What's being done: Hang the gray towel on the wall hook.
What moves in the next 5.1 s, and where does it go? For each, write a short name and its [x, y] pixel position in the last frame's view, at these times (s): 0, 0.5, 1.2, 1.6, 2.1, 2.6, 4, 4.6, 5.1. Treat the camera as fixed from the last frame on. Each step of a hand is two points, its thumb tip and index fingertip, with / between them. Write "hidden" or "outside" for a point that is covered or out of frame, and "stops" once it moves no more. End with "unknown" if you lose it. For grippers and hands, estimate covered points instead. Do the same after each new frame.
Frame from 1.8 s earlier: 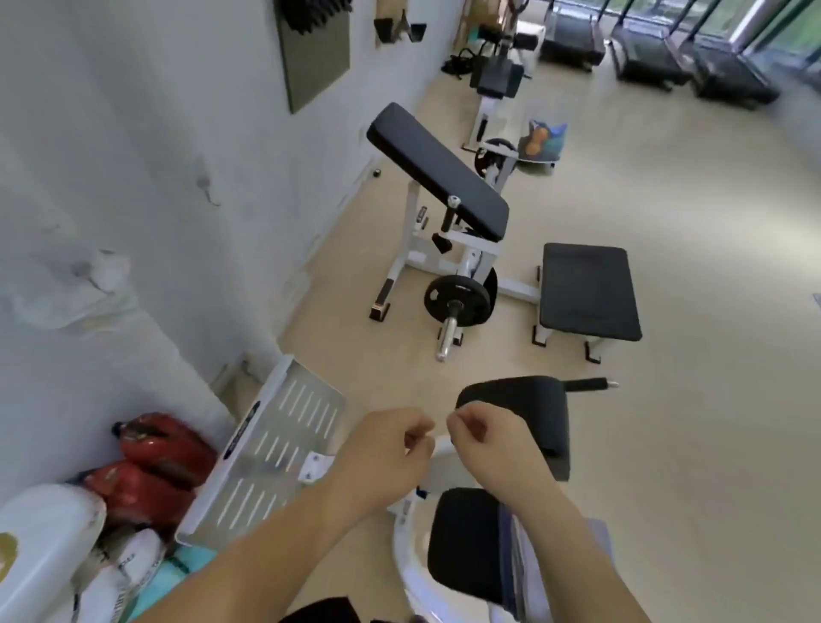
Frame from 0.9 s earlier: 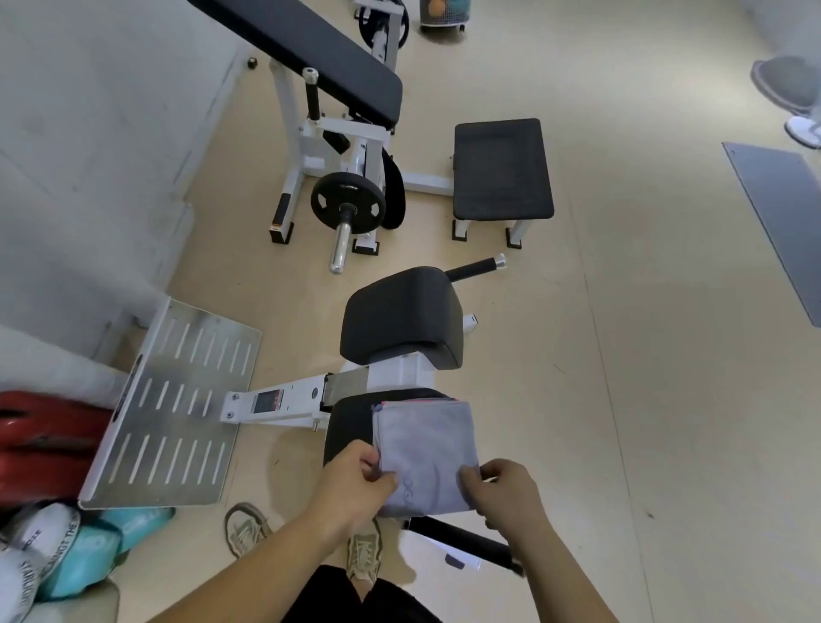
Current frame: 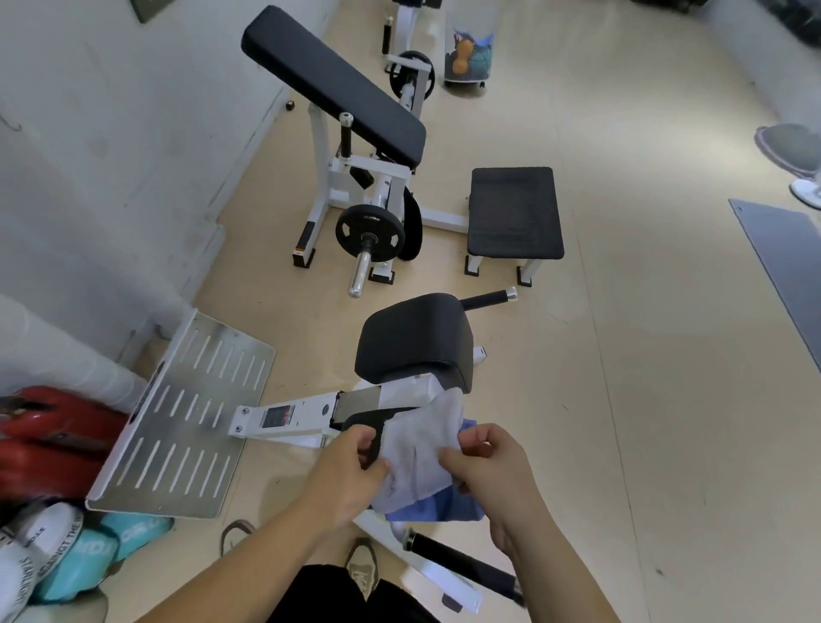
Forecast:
gray towel: [418, 452] [287, 424] outside outside hidden outside outside outside hidden
left hand: [389, 455]/[379, 430] [298, 405]/[299, 350] outside unknown
right hand: [444, 459]/[458, 451] [284, 402]/[275, 337] outside unknown

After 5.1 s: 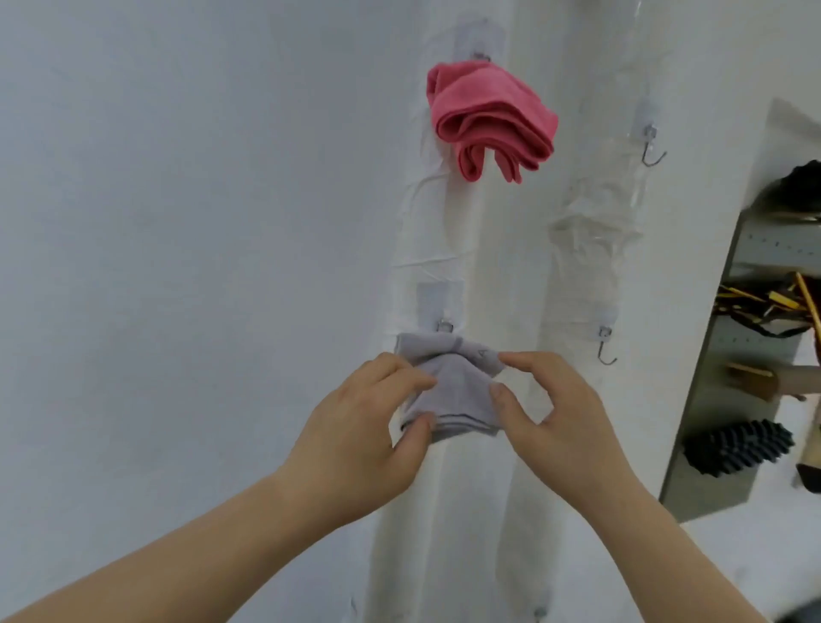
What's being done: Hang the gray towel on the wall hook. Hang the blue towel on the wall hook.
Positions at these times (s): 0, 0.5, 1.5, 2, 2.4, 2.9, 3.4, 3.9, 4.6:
gray towel: [452, 385] [422, 388] stops
blue towel: hidden hidden hidden hidden hidden hidden outside [676, 495] [617, 373]
left hand: [428, 414]/[437, 386] outside unknown
right hand: [496, 389]/[497, 360] outside unknown

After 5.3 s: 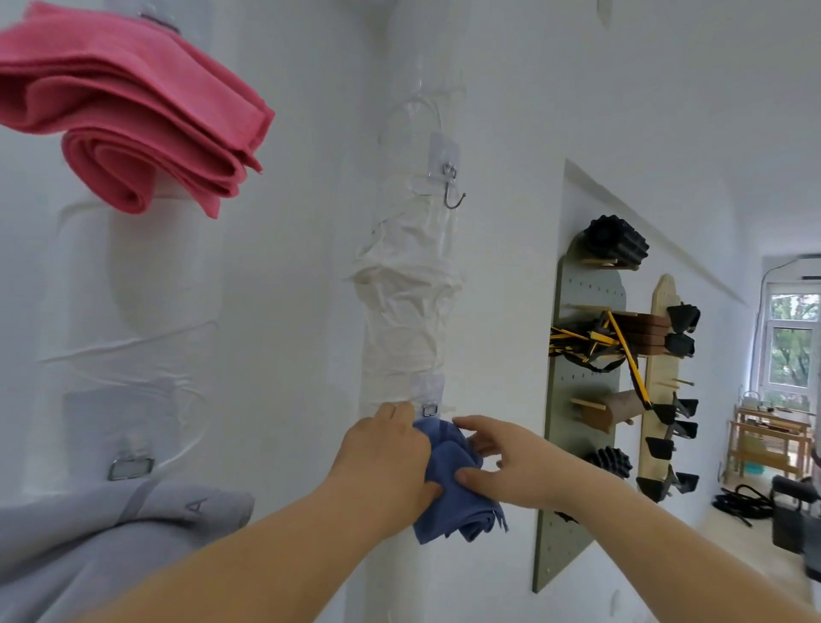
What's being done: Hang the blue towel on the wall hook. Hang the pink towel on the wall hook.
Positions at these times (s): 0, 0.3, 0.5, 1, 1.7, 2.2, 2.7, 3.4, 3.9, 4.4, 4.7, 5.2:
blue towel: [452, 482] [454, 471] [454, 474] [460, 476] [445, 473] [449, 475] [453, 456] hidden hidden hidden hidden hidden
left hand: [439, 467]/[421, 440] [412, 472]/[414, 441] [411, 478]/[417, 441] [452, 470]/[427, 428] [427, 473]/[438, 444] [415, 461]/[424, 439] [449, 504]/[476, 491] unknown
right hand: [460, 475]/[446, 437] [459, 465]/[440, 439] [455, 470]/[440, 439] [462, 481]/[447, 436] [452, 471]/[437, 441] [462, 463]/[443, 418] [497, 477]/[482, 448] unknown

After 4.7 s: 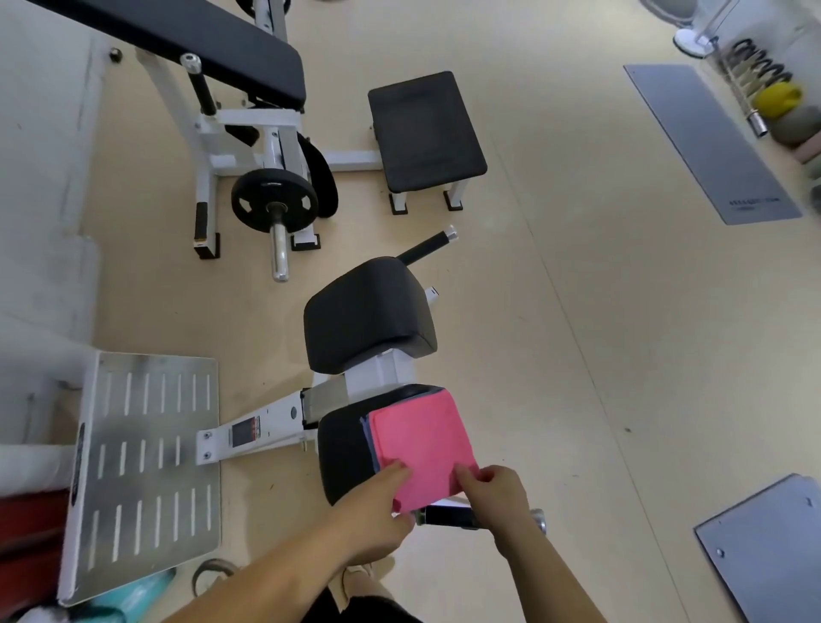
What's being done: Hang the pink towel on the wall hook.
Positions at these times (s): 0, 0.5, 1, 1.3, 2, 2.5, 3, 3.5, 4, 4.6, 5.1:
pink towel: [422, 448] [366, 429] outside outside outside outside outside outside outside outside outside
left hand: [411, 512]/[410, 478] [375, 438]/[378, 358] outside outside outside outside outside outside outside outside outside
right hand: [456, 469]/[473, 496] [377, 428]/[380, 424] outside outside outside outside outside outside outside outside outside

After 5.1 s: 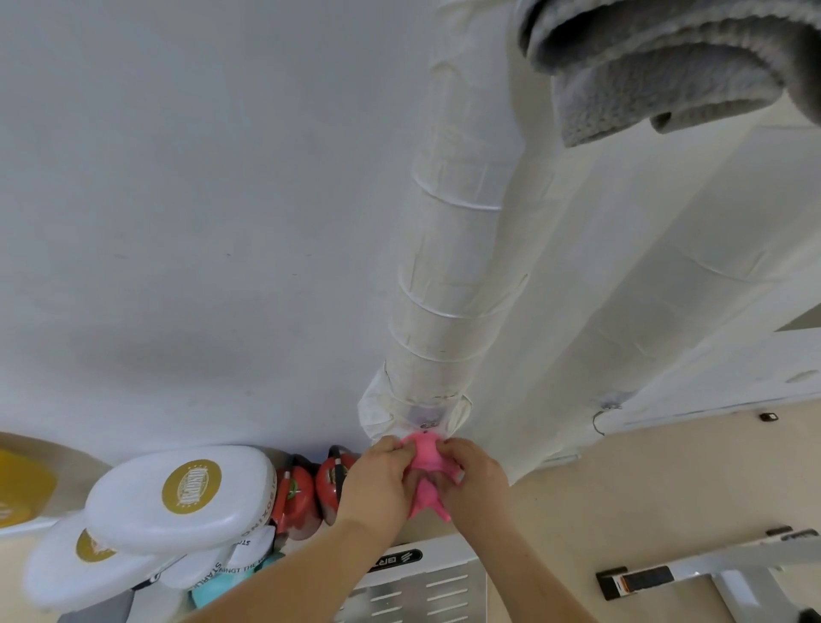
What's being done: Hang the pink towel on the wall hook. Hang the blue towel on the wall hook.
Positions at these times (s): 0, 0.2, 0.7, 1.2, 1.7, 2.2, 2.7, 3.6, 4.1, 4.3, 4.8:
left hand: [418, 460]/[420, 455] [418, 464]/[421, 459] [399, 467]/[410, 446] [394, 460]/[412, 440] outside outside unknown
right hand: [437, 475]/[435, 454] [438, 473]/[435, 445] [446, 469]/[447, 434] [455, 471]/[453, 438] outside/[517, 601] outside unknown

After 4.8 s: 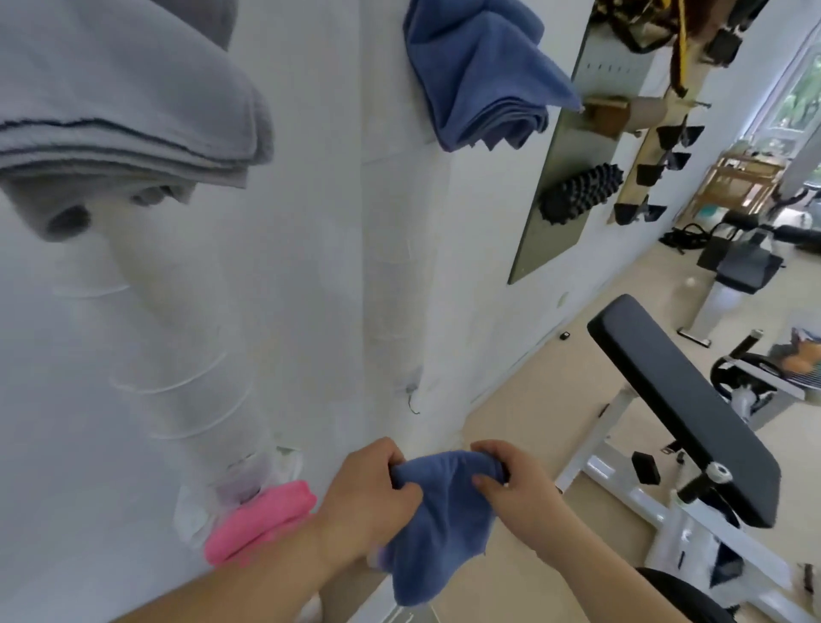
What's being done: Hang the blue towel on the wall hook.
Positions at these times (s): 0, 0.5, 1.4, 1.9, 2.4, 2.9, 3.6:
blue towel: [439, 520] [428, 389] [434, 408] [428, 405] [425, 408] stops
left hand: [401, 487]/[400, 482] [393, 390]/[396, 390] [415, 418]/[411, 400] [418, 432]/[413, 393] [410, 425]/[404, 393] [420, 450]/[404, 399] [404, 420]/[407, 396]
right hand: [480, 482]/[468, 459] [455, 378]/[445, 381] [426, 391]/[429, 398] [428, 420]/[423, 405] [432, 418]/[420, 402] [432, 418]/[422, 401] [439, 408]/[426, 389]

